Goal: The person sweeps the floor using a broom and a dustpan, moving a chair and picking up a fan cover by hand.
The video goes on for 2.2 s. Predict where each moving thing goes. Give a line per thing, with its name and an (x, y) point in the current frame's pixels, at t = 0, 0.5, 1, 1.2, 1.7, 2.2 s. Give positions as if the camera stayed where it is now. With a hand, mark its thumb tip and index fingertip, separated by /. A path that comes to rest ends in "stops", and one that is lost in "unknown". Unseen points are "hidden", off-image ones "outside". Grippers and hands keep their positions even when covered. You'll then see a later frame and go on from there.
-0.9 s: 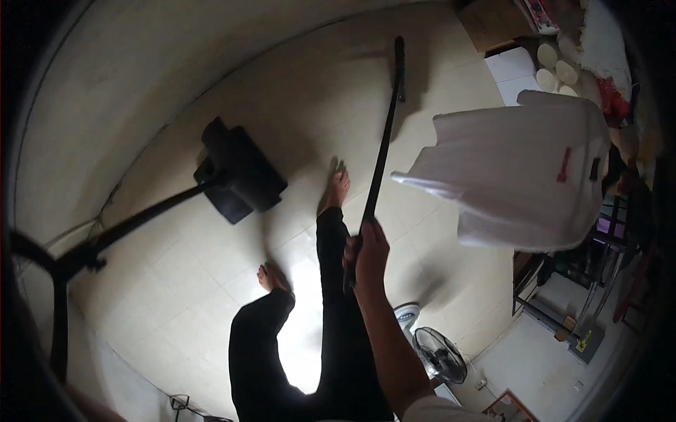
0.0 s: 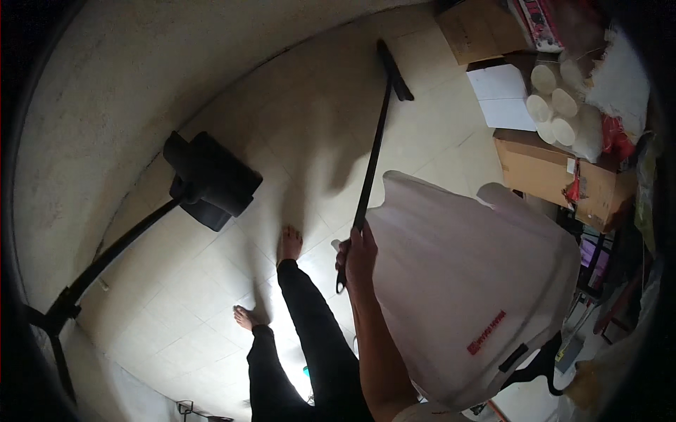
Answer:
black long-handled broom: (378, 142) (419, 47) (285, 209) (272, 270) (371, 163) (258, 305)
black long-handled dustpan: (193, 192) (184, 192) (167, 213) (162, 229) (158, 272) (135, 293)
white T-shirt with red logo on a hanger: (470, 290) (458, 269) (465, 290) stops
right hand: (356, 226)/(355, 220) (403, 78)/(404, 85) (310, 326)/(319, 306) (367, 391)/(357, 370) (362, 230)/(359, 223) (341, 416)/(335, 397)

